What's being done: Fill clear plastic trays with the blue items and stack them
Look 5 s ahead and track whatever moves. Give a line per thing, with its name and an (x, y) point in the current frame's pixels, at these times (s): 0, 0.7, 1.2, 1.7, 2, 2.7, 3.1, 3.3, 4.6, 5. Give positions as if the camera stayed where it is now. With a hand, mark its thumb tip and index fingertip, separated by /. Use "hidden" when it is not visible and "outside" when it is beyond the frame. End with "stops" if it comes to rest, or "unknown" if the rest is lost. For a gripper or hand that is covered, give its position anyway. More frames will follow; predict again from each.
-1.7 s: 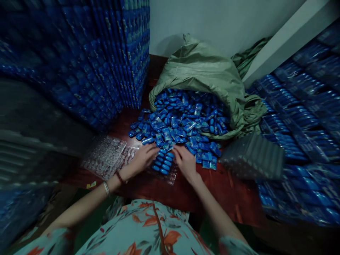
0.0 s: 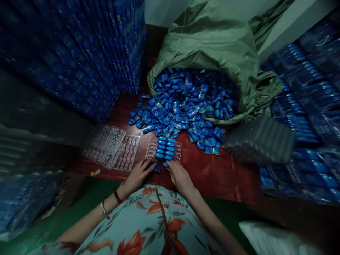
blue packaged item: (155, 168) (152, 173) (154, 170) (158, 162) (156, 158) (157, 166) stops
blue packaged item: hidden hidden hidden hidden hidden hidden (159, 126) (156, 133) (156, 141) (156, 140)
blue packaged item: hidden hidden hidden hidden hidden hidden (174, 125) (189, 140) (182, 146) (181, 144)
left hand: (147, 169)/(157, 162) (149, 175)/(151, 169) (155, 166)/(155, 163) (149, 165)/(156, 160) (150, 163)/(155, 160) (153, 148)/(154, 150) (160, 133)/(161, 131) (153, 135)/(156, 132) (154, 144)/(155, 145) (154, 143)/(156, 144)
right hand: (170, 168)/(164, 161) (171, 172)/(169, 165) (161, 178)/(157, 168) (172, 169)/(169, 162) (171, 169)/(169, 163) (182, 148)/(174, 143) (173, 131)/(167, 130) (184, 142)/(184, 137) (185, 149)/(179, 147) (181, 148)/(175, 146)

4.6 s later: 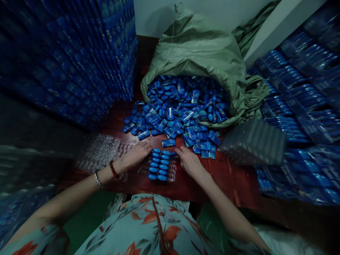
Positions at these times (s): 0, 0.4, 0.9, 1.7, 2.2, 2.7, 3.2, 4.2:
blue packaged item: (149, 150) (148, 149) (142, 147) stops
blue packaged item: hidden hidden (136, 130) (130, 151) (139, 151) (143, 152) (143, 152) (142, 148)
blue packaged item: hidden hidden (168, 138) (183, 164) (173, 157) (171, 154) (170, 153) (169, 151)
left hand: (149, 151)/(150, 153) (149, 151)/(152, 152) (145, 136)/(143, 133) (131, 152)/(132, 149) (141, 153)/(141, 146) (138, 155)/(146, 151) (143, 154)/(144, 149) (147, 139)/(144, 129)
right hand: (180, 155)/(174, 153) (177, 154)/(170, 152) (171, 143)/(167, 137) (187, 166)/(188, 162) (176, 160)/(171, 156) (174, 157)/(168, 153) (176, 156)/(169, 151) (179, 143)/(175, 137)

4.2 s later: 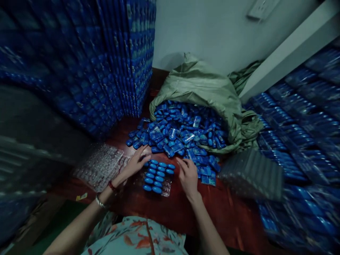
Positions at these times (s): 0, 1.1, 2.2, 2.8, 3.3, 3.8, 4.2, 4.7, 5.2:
blue packaged item: hidden (134, 173) hidden (143, 168) stops
blue packaged item: hidden hidden (156, 146) (135, 154) (135, 172) (141, 170) stops
blue packaged item: hidden hidden (171, 150) (187, 164) (168, 181) stops
blue packaged item: hidden hidden hidden hidden hidden hidden (143, 146) (145, 144) (132, 179)
blue packaged item: hidden hidden hidden hidden hidden hidden (179, 152) (178, 159) (172, 186)
left hand: (149, 154)/(148, 145) (132, 176)/(132, 173) (155, 149)/(153, 149) (135, 155)/(136, 151) (133, 174)/(137, 170) (140, 177)/(147, 175) (147, 150)/(147, 150) (145, 147)/(146, 144) (126, 182)/(129, 177)
right hand: (179, 163)/(176, 157) (177, 186)/(174, 181) (168, 152)/(170, 152) (186, 163)/(184, 158) (174, 185)/(168, 179) (167, 183)/(162, 181) (178, 155)/(178, 153) (180, 161)/(181, 159) (176, 191)/(173, 186)

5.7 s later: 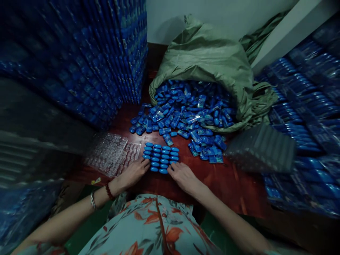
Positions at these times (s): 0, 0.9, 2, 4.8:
clear plastic tray: (160, 159) (160, 159) (160, 159) (123, 105)
blue packaged item: hidden (164, 129) (143, 168) hidden
blue packaged item: hidden (176, 134) (173, 171) hidden
left hand: (145, 168)/(149, 168) (158, 133)/(165, 129) (138, 172)/(145, 165) (128, 111)/(110, 106)
right hand: (174, 171)/(170, 171) (174, 137)/(175, 131) (178, 175)/(172, 174) (132, 94)/(132, 97)

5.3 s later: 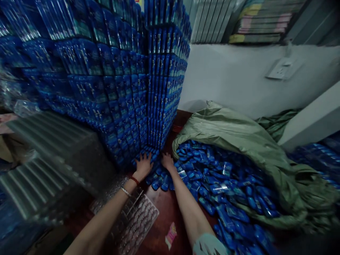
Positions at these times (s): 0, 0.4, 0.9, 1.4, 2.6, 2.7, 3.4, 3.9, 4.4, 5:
clear plastic tray: (138, 223) (138, 223) (138, 223) (138, 223) (138, 223) (138, 223) (131, 228) (134, 234) (142, 248) outside
blue packaged item: hidden hidden hidden hidden (151, 202) (149, 199) (145, 196) (154, 212) (160, 210) (160, 210)
blue packaged item: hidden hidden hidden hidden hidden hidden (165, 238) (165, 238) (165, 238) (184, 227)
left hand: (152, 162)/(151, 153) (152, 161)/(152, 153) (154, 163)/(154, 153) (155, 179)/(156, 180) (172, 222)/(175, 211) (164, 214)/(164, 205) (140, 253)/(148, 240) outside outside/(151, 245) outside
right hand: (163, 158)/(161, 154) (152, 173)/(154, 168) (162, 196)/(160, 190) (195, 228)/(192, 216) unknown

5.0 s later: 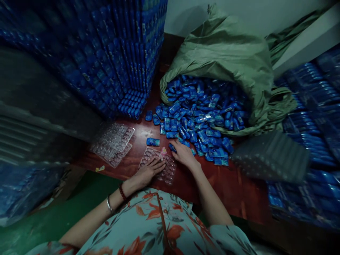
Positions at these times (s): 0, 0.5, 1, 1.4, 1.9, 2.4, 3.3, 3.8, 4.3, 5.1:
clear plastic tray: (158, 166) (160, 163) (159, 163) (159, 164) (158, 164) (155, 162) (155, 162) (155, 161) (156, 161) (166, 162)
blue packaged item: (153, 142) (153, 142) (153, 142) (153, 142) (149, 140) (155, 145) (154, 144) (154, 149) (153, 150) hidden
blue packaged item: (173, 147) (171, 152) (172, 150) (165, 153) (165, 151) (165, 151) (165, 151) hidden hidden hidden
left hand: (155, 173)/(166, 167) (161, 173)/(167, 164) (161, 173)/(166, 163) (161, 172)/(166, 163) (161, 172)/(165, 163) (160, 171)/(164, 162) (160, 170)/(163, 161) (158, 168)/(162, 161) (159, 168)/(163, 160) (183, 145)/(184, 143)
right hand: (174, 150)/(169, 141) (172, 152)/(171, 146) (175, 152)/(173, 145) (168, 155)/(162, 150) (150, 142)/(147, 138) (151, 141)/(150, 139) (159, 144)/(152, 142) (150, 146)/(154, 142) (150, 149)/(152, 146) (189, 154)/(188, 145)

